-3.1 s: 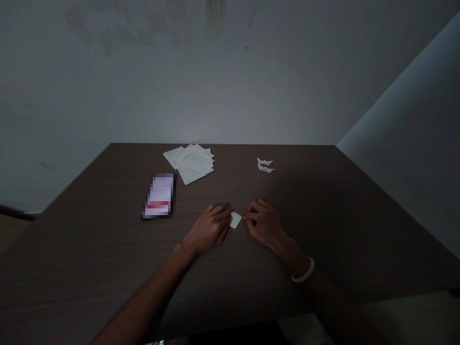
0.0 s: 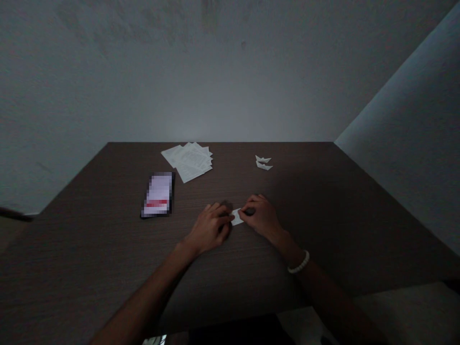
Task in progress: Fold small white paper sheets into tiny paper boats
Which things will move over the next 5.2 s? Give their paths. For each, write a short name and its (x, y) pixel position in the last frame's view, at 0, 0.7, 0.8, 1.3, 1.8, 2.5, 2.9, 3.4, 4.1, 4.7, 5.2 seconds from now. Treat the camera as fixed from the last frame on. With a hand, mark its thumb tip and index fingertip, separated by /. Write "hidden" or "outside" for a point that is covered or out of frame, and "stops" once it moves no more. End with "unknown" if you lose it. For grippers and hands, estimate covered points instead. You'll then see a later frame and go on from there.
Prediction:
left hand: (229, 225)/(236, 221) (232, 222)/(232, 212) (231, 222)/(231, 212) (224, 213)/(227, 213) (221, 216)/(228, 214) (229, 218)/(229, 219) (228, 219)/(232, 208) (228, 218)/(230, 208) (231, 220)/(232, 213) (233, 222)/(234, 215) (233, 223)/(233, 220)
right hand: (240, 211)/(242, 213) (239, 212)/(239, 211) (238, 213)/(238, 210) (238, 210)/(239, 211) (238, 212)/(236, 213) (239, 216)/(235, 217) (235, 219)/(235, 216) (235, 218)/(236, 213) (238, 213)/(239, 214) stops

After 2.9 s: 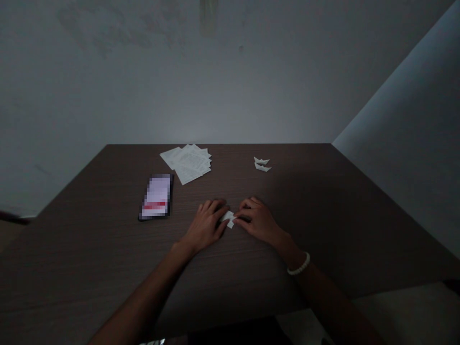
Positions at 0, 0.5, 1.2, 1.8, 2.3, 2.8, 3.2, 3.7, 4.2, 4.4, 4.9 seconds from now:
left hand: (227, 221)/(231, 210) (227, 219)/(229, 209) (230, 222)/(231, 215) (231, 224)/(233, 216) (232, 224)/(232, 222) (232, 224)/(232, 222) (232, 225)/(230, 226) (232, 222)/(233, 222) (228, 216)/(230, 217) stops
right hand: (234, 221)/(234, 217) (234, 219)/(234, 214) (237, 215)/(238, 215) (238, 213)/(236, 214) (239, 213)/(234, 214) (242, 213)/(234, 215) (244, 214)/(234, 216) (235, 216)/(236, 216) stops

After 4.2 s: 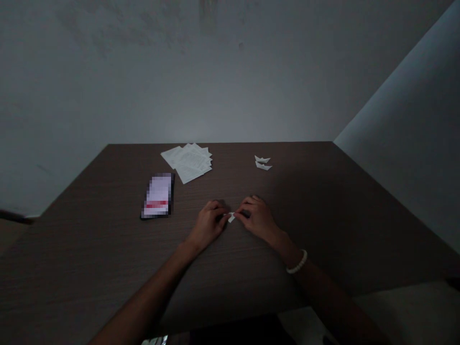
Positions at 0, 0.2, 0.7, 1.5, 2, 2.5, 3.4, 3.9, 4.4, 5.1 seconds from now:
right hand: (235, 214)/(237, 215) (235, 213)/(237, 215) (236, 211)/(236, 214) (232, 214)/(235, 214) (235, 211)/(237, 213) (237, 209)/(237, 213) (233, 213)/(235, 216) (236, 211)/(239, 217) (233, 217)/(234, 219) (243, 208)/(241, 209)

